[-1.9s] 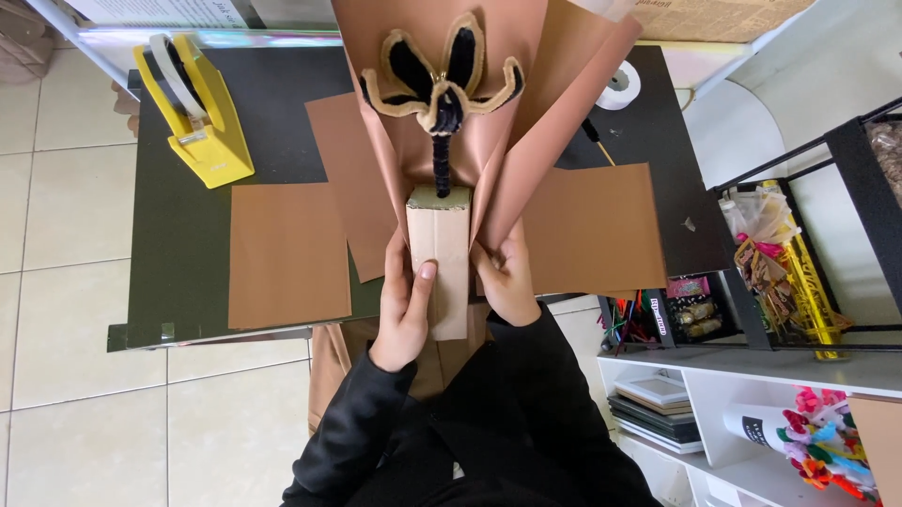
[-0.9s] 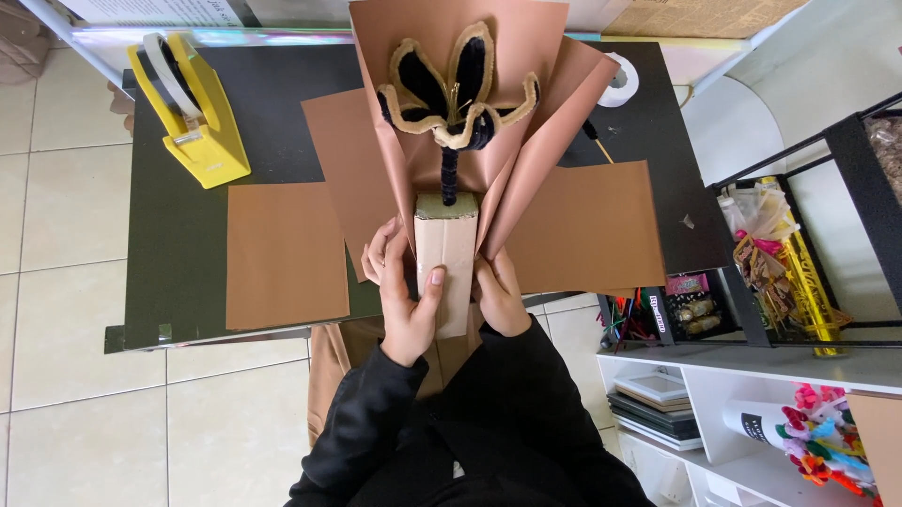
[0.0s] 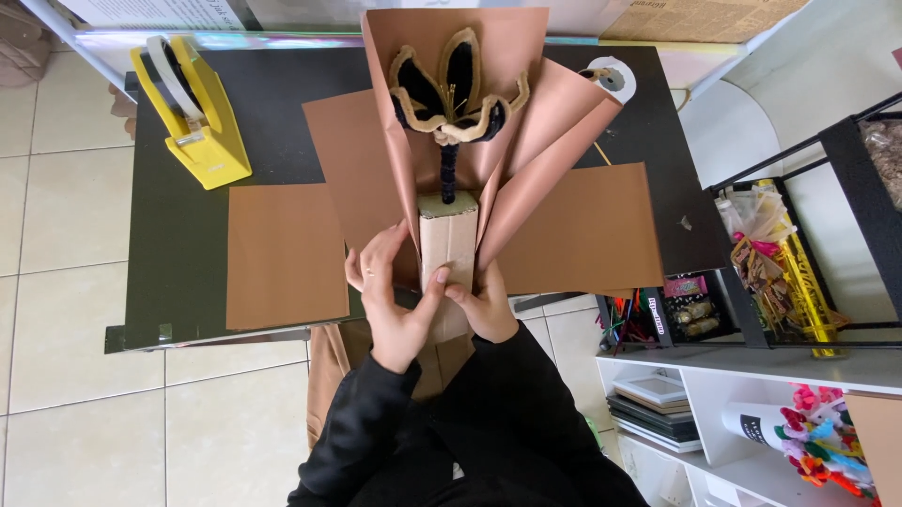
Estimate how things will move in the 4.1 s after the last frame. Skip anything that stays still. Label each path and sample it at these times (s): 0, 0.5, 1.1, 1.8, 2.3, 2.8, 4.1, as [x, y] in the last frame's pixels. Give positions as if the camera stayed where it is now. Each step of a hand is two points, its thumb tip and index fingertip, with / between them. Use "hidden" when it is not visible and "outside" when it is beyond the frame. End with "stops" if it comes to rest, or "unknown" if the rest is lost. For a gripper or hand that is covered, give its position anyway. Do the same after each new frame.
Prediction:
flower bouquet on cardboard-wrapped block: [448, 204] [420, 213] [440, 216] [420, 215] [455, 194] [462, 182] [427, 186]
copper-brown wrapping paper sheet: [543, 148] [504, 151] [496, 188] [505, 148] [551, 144] [555, 127] [524, 120]
left hand: [447, 270]/[404, 227] [432, 277]/[411, 225] [434, 280]/[407, 234] [423, 276]/[371, 238] [414, 283]/[408, 249] [444, 281]/[422, 253] [444, 280]/[395, 246]
right hand: [451, 285]/[469, 231] [452, 278]/[459, 235] [479, 252]/[473, 216] [437, 292]/[468, 235] [451, 272]/[488, 221] [454, 265]/[488, 213] [470, 239]/[458, 205]

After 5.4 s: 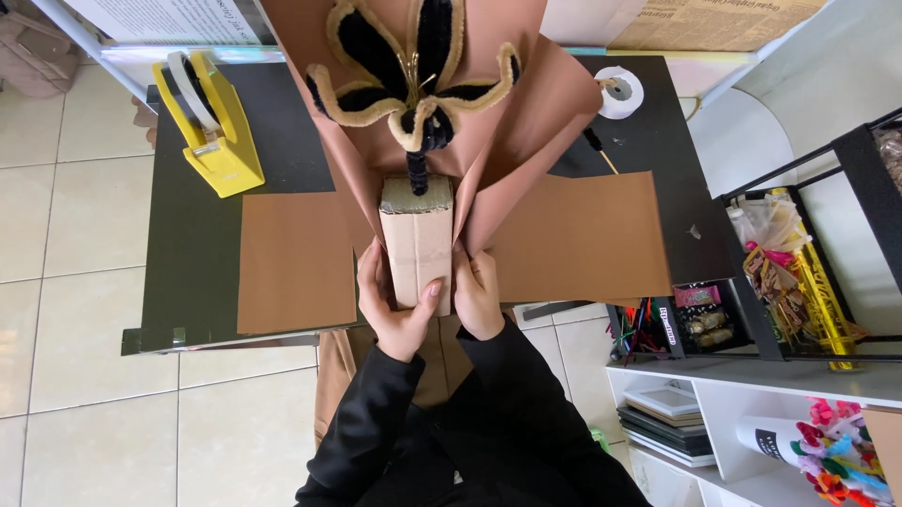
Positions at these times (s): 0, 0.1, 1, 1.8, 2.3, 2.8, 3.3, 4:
flower bouquet on cardboard-wrapped block: [417, 194] [422, 197] [430, 183] [424, 172] [460, 143] [433, 150] [434, 159] [397, 181]
copper-brown wrapping paper sheet: [528, 141] [515, 141] [526, 156] [518, 135] [527, 120] [497, 120] [504, 129] [442, 157]
left hand: [438, 282]/[373, 243] [438, 285]/[370, 245] [386, 283]/[387, 243] [406, 269]/[386, 240] [433, 254]/[396, 223] [427, 253]/[408, 219] [427, 259]/[404, 231] [441, 269]/[400, 245]
right hand: [465, 243]/[437, 239] [463, 243]/[438, 229] [447, 253]/[445, 214] [454, 243]/[451, 204] [465, 238]/[484, 199] [455, 242]/[463, 207] [451, 256]/[470, 232] [442, 258]/[459, 247]

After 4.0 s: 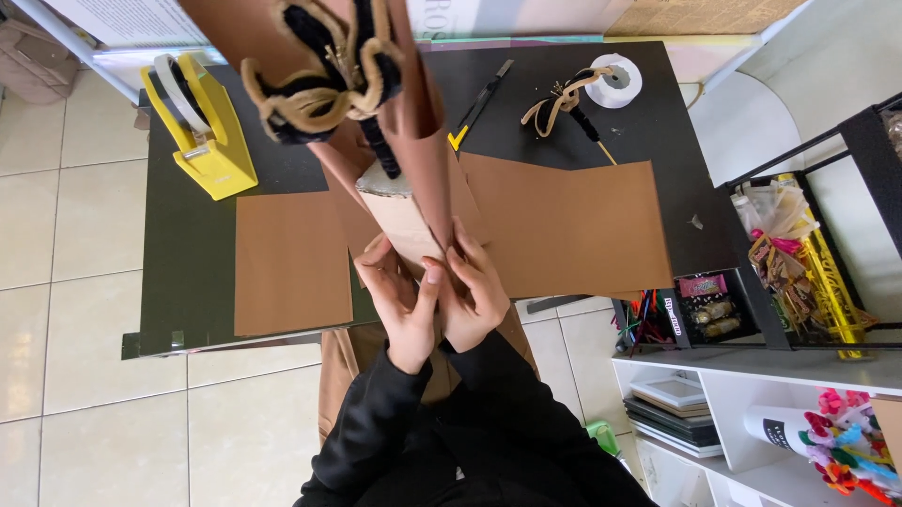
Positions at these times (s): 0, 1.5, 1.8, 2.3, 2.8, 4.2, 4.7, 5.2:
flower bouquet on cardboard-wrapped block: [385, 180] [391, 165] [375, 183] [393, 201] [334, 116] stops
copper-brown wrapping paper sheet: [428, 155] [468, 127] [433, 141] [453, 148] [542, 161] [417, 196] [399, 205] [402, 204]
left hand: [433, 268]/[391, 245] [408, 253]/[384, 241] [417, 265]/[398, 234] [403, 232]/[369, 194] [398, 233]/[362, 191] [413, 268]/[411, 239] [417, 277]/[425, 247] [415, 282]/[431, 258]
right hand: [433, 258]/[449, 247] [436, 272]/[458, 230] [450, 255]/[445, 218] [494, 215]/[506, 194] [559, 235]/[581, 202] [468, 276]/[502, 233] [469, 290]/[434, 267] [461, 301]/[422, 285]

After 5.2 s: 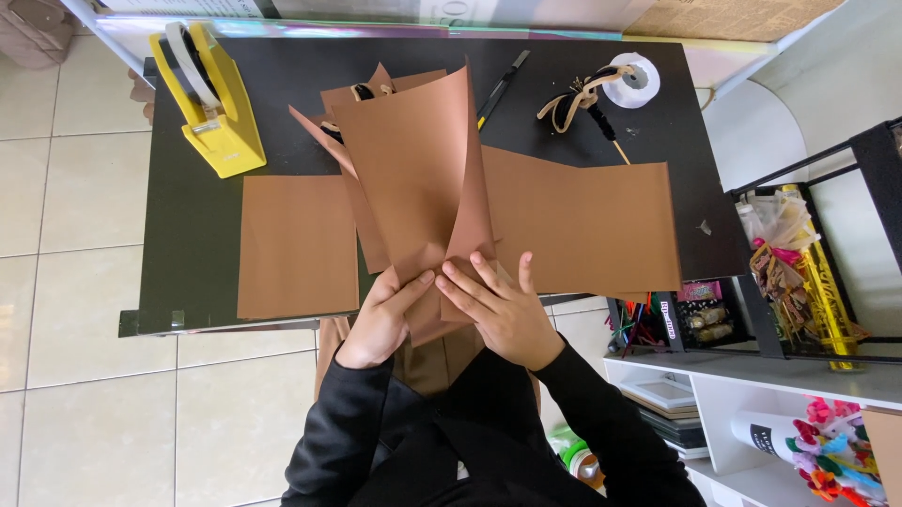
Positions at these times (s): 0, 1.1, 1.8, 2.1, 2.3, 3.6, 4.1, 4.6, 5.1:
flower bouquet on cardboard-wrapped block: [352, 99] [352, 99] [352, 99] [446, 147] [488, 146] [500, 142] stops
copper-brown wrapping paper sheet: [419, 194] [427, 191] [264, 199] [274, 201] [326, 200] [364, 201] [369, 206] [363, 205] [361, 205]
left hand: [428, 275]/[445, 251] [422, 260]/[433, 229] [271, 281]/[246, 255] [263, 279]/[241, 255] [310, 256]/[295, 229] [392, 272]/[390, 236] [391, 276]/[392, 240] [391, 276]/[389, 241] [370, 273]/[378, 228]
right hand: [472, 296]/[435, 278] [505, 283]/[514, 246] [432, 285]/[486, 211] [473, 255]/[523, 201] [517, 244]/[564, 192] [445, 257]/[441, 257] [475, 248]/[467, 247] [394, 278]/[393, 281] [396, 285]/[393, 286]

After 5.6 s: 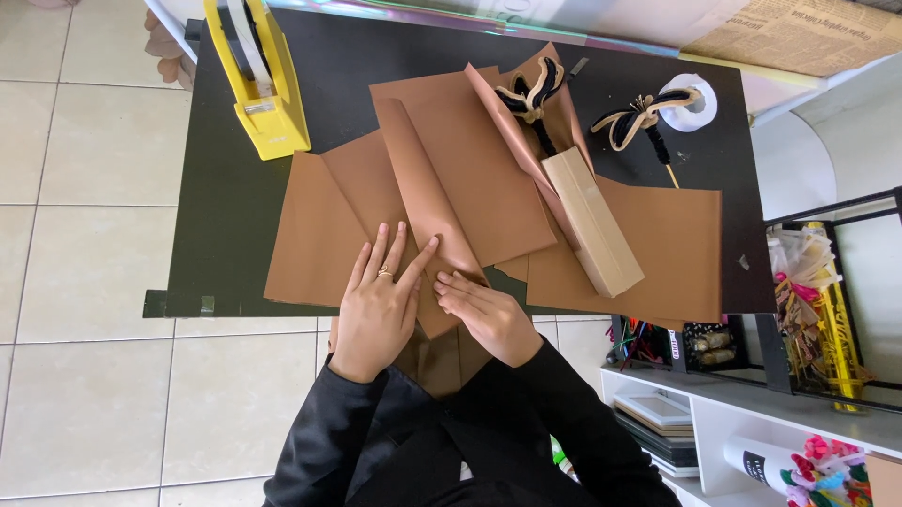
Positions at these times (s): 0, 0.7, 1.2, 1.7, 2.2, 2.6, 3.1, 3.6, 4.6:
copper-brown wrapping paper sheet: [411, 208] [415, 212] [414, 211] [411, 216] [381, 212] [367, 208] [361, 207] [413, 165] [404, 156]
left hand: [413, 280]/[437, 241] [427, 274]/[434, 246] [449, 295]/[434, 248] [446, 297]/[430, 245] [443, 297]/[424, 238] [441, 295]/[423, 244] [441, 297]/[414, 259] [432, 308]/[418, 273] [425, 293]/[415, 276]
right hand: [440, 301]/[438, 302] [439, 347]/[438, 326] [481, 286]/[474, 270] [503, 237]/[488, 219] [258, 83]/[297, 111] [246, 61]/[267, 82] [238, 79]/[280, 38] [248, 114]/[270, 124] [264, 117]/[275, 132]

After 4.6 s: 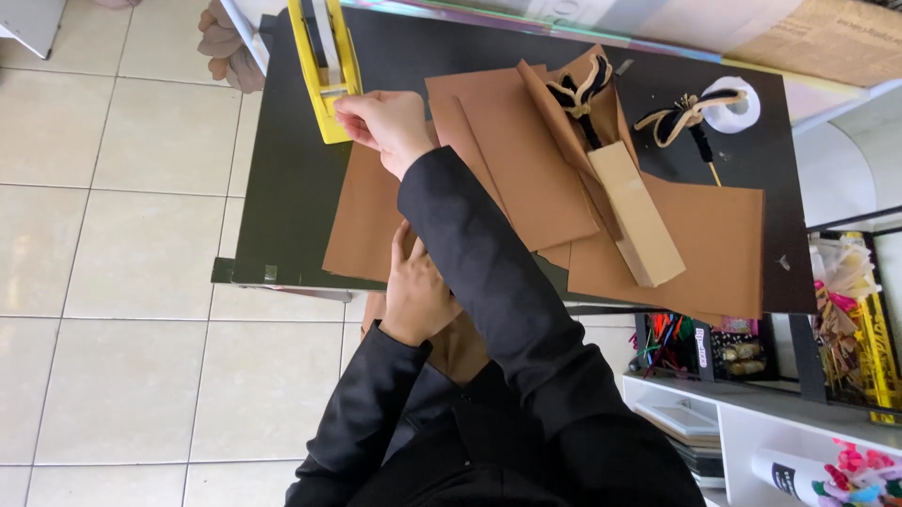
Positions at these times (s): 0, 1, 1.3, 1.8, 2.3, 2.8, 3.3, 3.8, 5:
copper-brown wrapping paper sheet: [458, 141] [466, 189] [464, 189] [462, 188] [457, 186] [459, 189] [462, 189] [468, 194] [855, 173]
left hand: [471, 273]/[461, 257] [486, 279]/[479, 228] [490, 297]/[480, 228] [481, 297]/[479, 229] [478, 294]/[478, 228] [478, 273]/[478, 230] [484, 266]/[476, 232] [507, 289]/[481, 231] [506, 272]/[516, 225]
right hand: [335, 98]/[344, 112] [508, 290]/[505, 287] [491, 279]/[488, 272] [488, 282]/[505, 252] [483, 283]/[501, 252] [488, 284]/[507, 269] [491, 316]/[503, 294] [505, 257]/[526, 251] [728, 267]/[743, 236]

